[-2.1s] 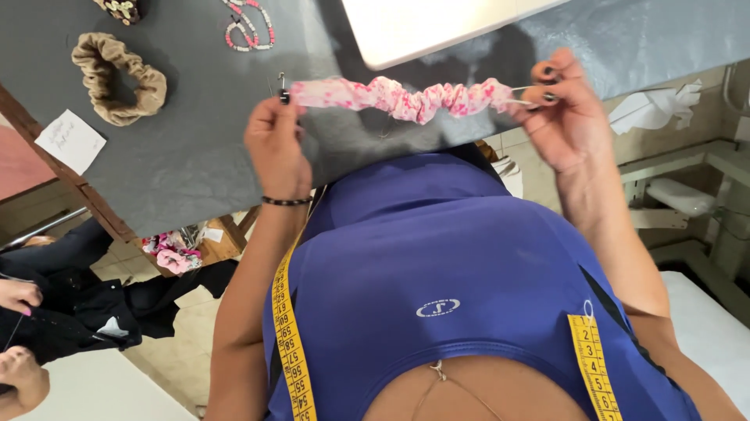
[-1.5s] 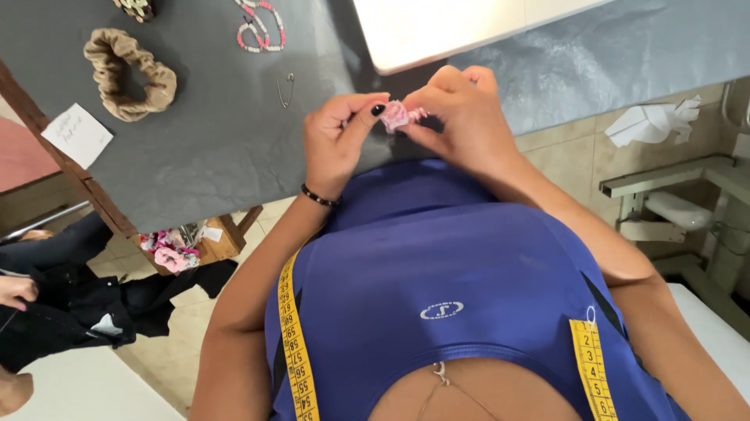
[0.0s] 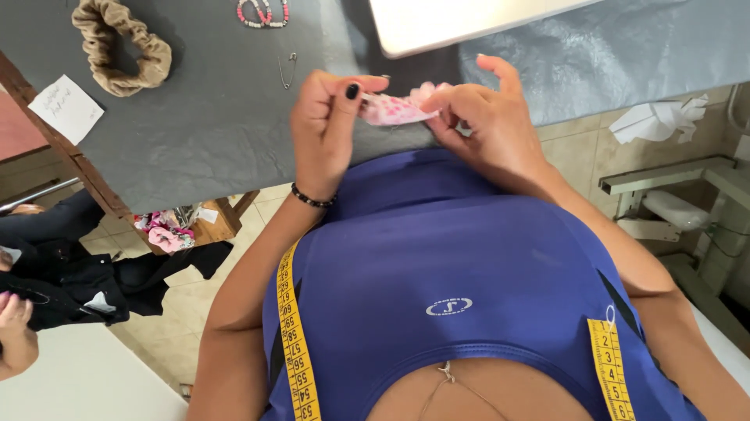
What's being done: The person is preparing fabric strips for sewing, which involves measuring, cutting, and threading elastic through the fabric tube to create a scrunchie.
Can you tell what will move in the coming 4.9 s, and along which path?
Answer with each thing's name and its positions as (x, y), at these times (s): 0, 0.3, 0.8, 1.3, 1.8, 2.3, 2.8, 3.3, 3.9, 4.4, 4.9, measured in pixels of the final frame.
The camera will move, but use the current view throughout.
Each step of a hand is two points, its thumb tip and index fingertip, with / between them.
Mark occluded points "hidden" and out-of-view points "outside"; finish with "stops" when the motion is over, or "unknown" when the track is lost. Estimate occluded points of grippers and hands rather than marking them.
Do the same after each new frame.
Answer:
pink floral fabric scrunchie tube with elastic: (404, 108) (411, 124) (405, 141) (418, 117) (414, 122) (410, 145) (431, 124) (417, 96) (415, 112) (416, 106) (422, 91)
left hand: (351, 84)/(368, 90) (369, 87)/(376, 98) (387, 94)/(395, 98) (311, 70)/(329, 91) (381, 122)/(389, 104) (390, 127)/(405, 117) (402, 119)/(411, 83) (395, 128)/(411, 116) (426, 128)/(444, 127) (417, 125)/(412, 132) (411, 104)/(416, 97)
right hand: (429, 117)/(426, 115) (421, 128)/(422, 85) (417, 110)/(401, 104) (422, 126)/(425, 114) (417, 121)/(411, 110) (404, 129)/(405, 115) (409, 135)/(425, 133) (415, 130)/(417, 129) (552, 83)/(440, 53) (499, 135)/(421, 73) (416, 144)/(435, 75)

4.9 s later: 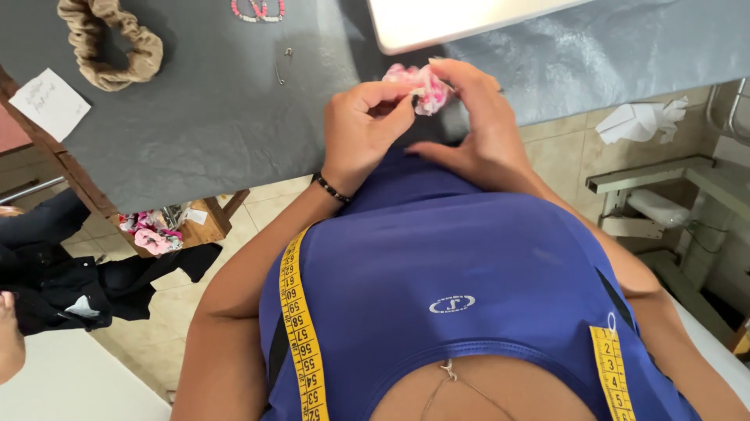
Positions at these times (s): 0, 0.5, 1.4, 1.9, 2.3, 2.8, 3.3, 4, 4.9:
pink floral fabric scrunchie tube with elastic: (420, 88) (430, 113) (442, 127) (435, 140) (438, 127) (440, 137) (442, 122) (447, 114) (418, 163)
left hand: (408, 101)/(413, 94) (408, 117)/(420, 116) (423, 125)/(430, 123) (427, 126)/(432, 119) (427, 118)/(430, 108) (437, 115)/(438, 104) (435, 102)/(432, 100) (448, 96)/(449, 82) (428, 144)/(433, 140)
right hand: (413, 141)/(433, 72) (439, 109)/(421, 96) (423, 134)/(427, 95) (441, 127)/(440, 123) (452, 103)/(449, 104) (442, 108)/(444, 104) (443, 103)/(446, 101) (445, 99)/(475, 93) (444, 137)/(443, 133)

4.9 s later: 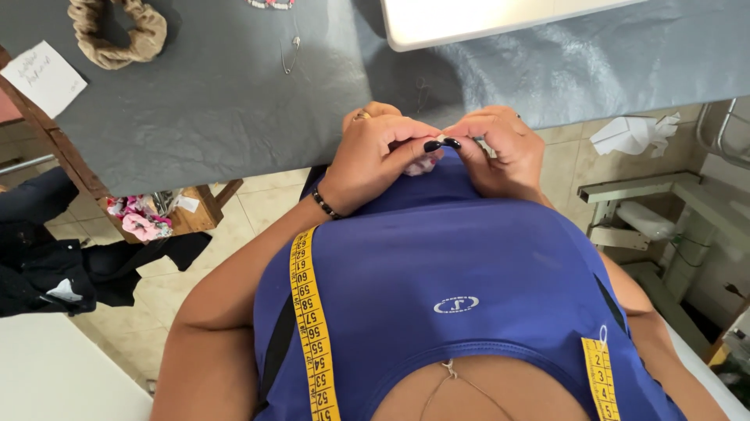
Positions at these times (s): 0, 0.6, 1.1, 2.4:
pink floral fabric scrunchie tube with elastic: (423, 160) (421, 157) (418, 139) (411, 115)
left hand: (435, 141)/(440, 138) (435, 149)/(441, 154) (438, 150)/(439, 159) (437, 134)/(441, 133)
right hand: (451, 136)/(450, 132) (453, 147)/(452, 146) (451, 149)/(455, 146) (451, 136)/(459, 136)

